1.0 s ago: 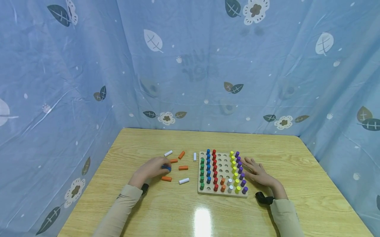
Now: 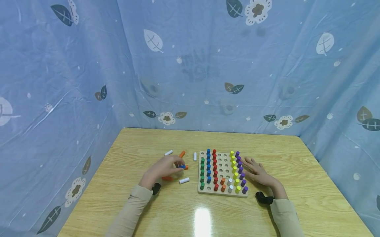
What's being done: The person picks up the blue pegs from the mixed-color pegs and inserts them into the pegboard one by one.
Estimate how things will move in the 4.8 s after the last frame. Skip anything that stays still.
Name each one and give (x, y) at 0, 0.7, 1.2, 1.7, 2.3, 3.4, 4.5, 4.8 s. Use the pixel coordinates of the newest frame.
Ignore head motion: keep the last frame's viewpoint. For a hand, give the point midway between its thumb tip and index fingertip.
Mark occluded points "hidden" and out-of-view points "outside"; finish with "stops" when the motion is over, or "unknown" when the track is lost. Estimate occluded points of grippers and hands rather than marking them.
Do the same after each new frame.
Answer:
blue peg: (183, 167) (190, 168) (195, 170) (200, 171) (205, 175) (209, 181) (210, 184) (210, 185)
left hand: (185, 170) (192, 171) (197, 173) (201, 174) (207, 178) (212, 185) stops

